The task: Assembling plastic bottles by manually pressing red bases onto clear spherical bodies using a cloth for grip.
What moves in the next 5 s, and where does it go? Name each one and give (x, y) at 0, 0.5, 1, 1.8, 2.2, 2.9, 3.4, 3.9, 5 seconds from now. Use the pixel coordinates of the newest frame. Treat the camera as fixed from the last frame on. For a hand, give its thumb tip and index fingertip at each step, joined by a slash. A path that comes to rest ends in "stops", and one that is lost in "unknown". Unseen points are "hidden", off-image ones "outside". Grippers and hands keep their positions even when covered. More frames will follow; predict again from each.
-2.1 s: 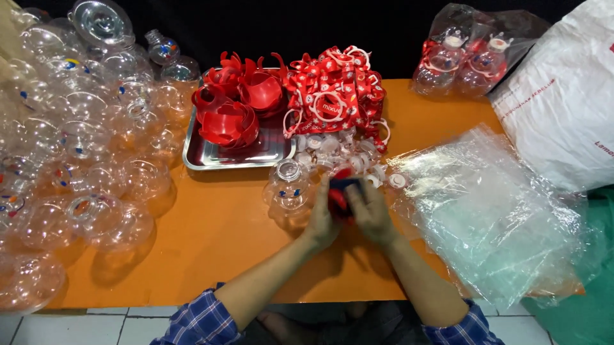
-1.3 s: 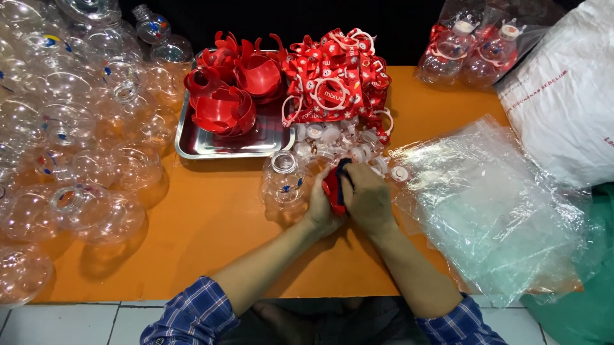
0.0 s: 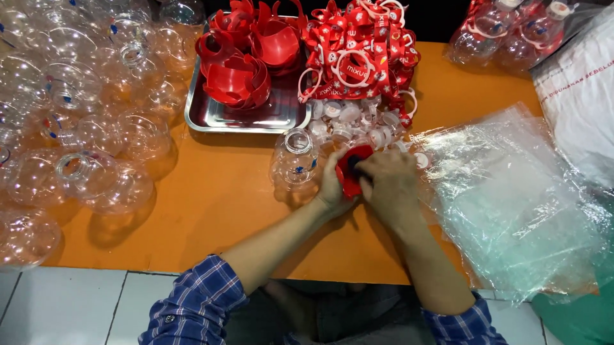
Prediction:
dark blue cloth: (355, 167) (346, 165) (351, 173) (351, 173) (347, 176) (362, 160) (361, 211) (359, 180) (349, 171)
right hand: (362, 179)/(360, 172) (349, 172)/(341, 163) (348, 177)/(339, 169) (346, 183)/(343, 172) (344, 176)/(337, 169) (363, 171)/(359, 164) (346, 203)/(341, 205) (356, 181)/(349, 171) (349, 178)/(344, 156)

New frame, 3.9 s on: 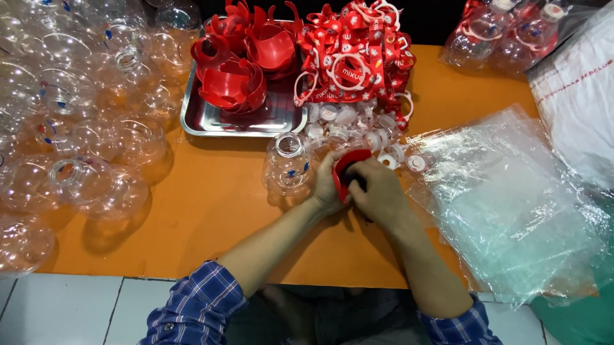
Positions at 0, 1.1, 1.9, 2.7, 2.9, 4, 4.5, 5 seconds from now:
dark blue cloth: (355, 182) (344, 173) (351, 163) (359, 158) (348, 162) (365, 150) (356, 187) (341, 194)
left hand: (346, 150)/(357, 158) (337, 144)/(353, 155) (339, 141)/(359, 154) (344, 144)/(364, 151) (343, 144)/(359, 152) (349, 141)/(368, 149) (347, 144)/(365, 152) (344, 147)/(358, 155)
right hand: (352, 183)/(345, 174) (345, 180)/(339, 158) (355, 167)/(349, 158) (362, 160)/(365, 157) (342, 167)/(345, 159) (374, 159)/(370, 153) (351, 194)/(342, 185) (347, 198)/(338, 195)

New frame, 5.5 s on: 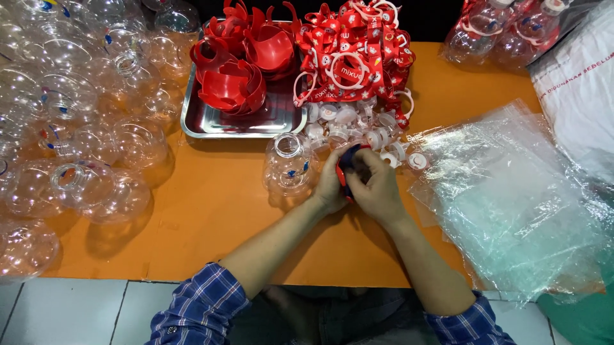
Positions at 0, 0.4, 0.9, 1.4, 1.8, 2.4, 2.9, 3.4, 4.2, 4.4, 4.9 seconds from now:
dark blue cloth: (349, 164) (340, 186) (359, 156) (340, 182) (347, 163) (347, 180) (343, 197) (355, 161) (353, 163) (356, 163) (343, 190)
right hand: (348, 171)/(347, 165) (346, 196)/(338, 196) (366, 162)/(361, 155) (340, 188)/(334, 188) (354, 169)/(348, 168) (351, 197)/(344, 195) (338, 203)/(336, 205) (360, 165)/(361, 164) (358, 167)/(352, 162) (365, 167)/(360, 160) (341, 208)/(336, 197)

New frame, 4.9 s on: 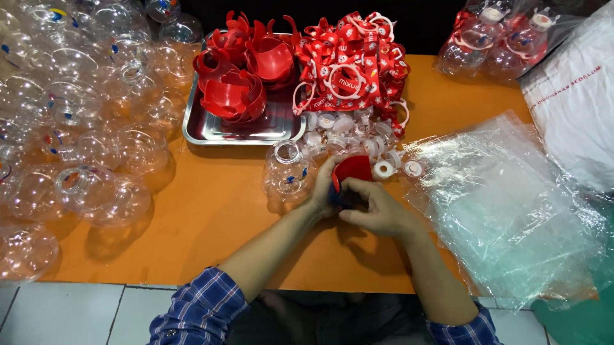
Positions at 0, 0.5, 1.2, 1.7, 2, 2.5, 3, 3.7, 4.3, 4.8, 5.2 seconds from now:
red plastic bottle base: (351, 173) (365, 166) (368, 165) (378, 169) (360, 168) (364, 166) (366, 167) (372, 151) (365, 165) (375, 177) (374, 173)
dark blue cloth: (342, 197) (388, 174) (400, 163) (425, 149) (365, 153) (360, 159) (363, 153) (352, 156) (360, 154) (384, 147) (425, 146)
left hand: (347, 152)/(356, 161) (351, 144)/(372, 161) (363, 156)/(368, 147) (373, 159)/(379, 154) (358, 165)/(361, 166) (346, 148)/(380, 159) (342, 149)/(380, 163) (319, 146)/(355, 155) (365, 165)/(357, 173) (368, 193)/(384, 187) (361, 189)/(359, 185)
right hand: (340, 215)/(335, 204) (374, 172)/(376, 168) (397, 164)/(398, 147) (431, 154)/(429, 138) (361, 173)/(358, 146) (348, 184)/(352, 151) (348, 191)/(362, 144) (336, 196)/(349, 148) (367, 174)/(356, 144) (399, 148)/(380, 136) (441, 146)/(421, 142)

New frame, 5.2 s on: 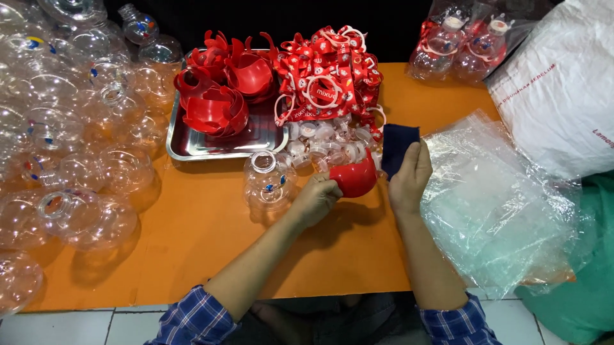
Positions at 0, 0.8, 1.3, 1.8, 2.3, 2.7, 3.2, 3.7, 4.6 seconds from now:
red plastic bottle base: (353, 176) (341, 173) (345, 161) (341, 171) (345, 166) (342, 170) (350, 173) (346, 176) (343, 175)
dark blue cloth: (398, 148) (348, 156) (331, 171) (349, 157) (360, 153) (363, 152) (393, 143) (371, 152) (359, 156)
left hand: (343, 192)/(340, 189) (335, 184)/(333, 180) (312, 148)/(335, 155) (330, 157)/(342, 155) (327, 153)/(340, 154) (321, 155)/(336, 152) (326, 157)/(335, 153) (324, 159)/(330, 157) (328, 156)/(336, 158)
right hand: (413, 147)/(394, 143) (348, 175)/(342, 148) (329, 186)/(318, 168) (355, 176)/(347, 149) (368, 174)/(363, 145) (369, 172)/(362, 144) (408, 156)/(395, 141) (380, 161)/(373, 143) (364, 171)/(356, 155)

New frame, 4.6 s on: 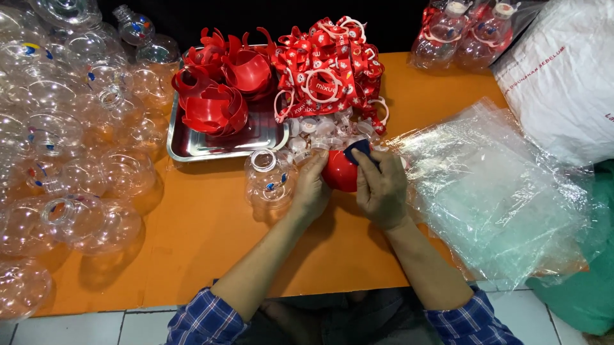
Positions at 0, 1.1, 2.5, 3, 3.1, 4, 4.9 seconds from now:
red plastic bottle base: (342, 171) (344, 166) (348, 155) (336, 162) (338, 156) (349, 168) (339, 191)
dark blue cloth: (358, 151) (354, 152) (332, 160) (344, 154) (332, 164) (373, 146) (338, 176)
left hand: (327, 151)/(335, 154) (328, 151)/(338, 148) (306, 159)/(334, 155) (325, 153)/(336, 150) (324, 152)/(336, 150) (323, 153)/(334, 147) (318, 154)/(340, 165)
right hand: (363, 166)/(354, 151) (361, 171)/(356, 149) (336, 179)/(330, 152) (341, 175)/(343, 143) (323, 187)/(322, 156) (390, 145)/(373, 138) (328, 183)/(333, 164)

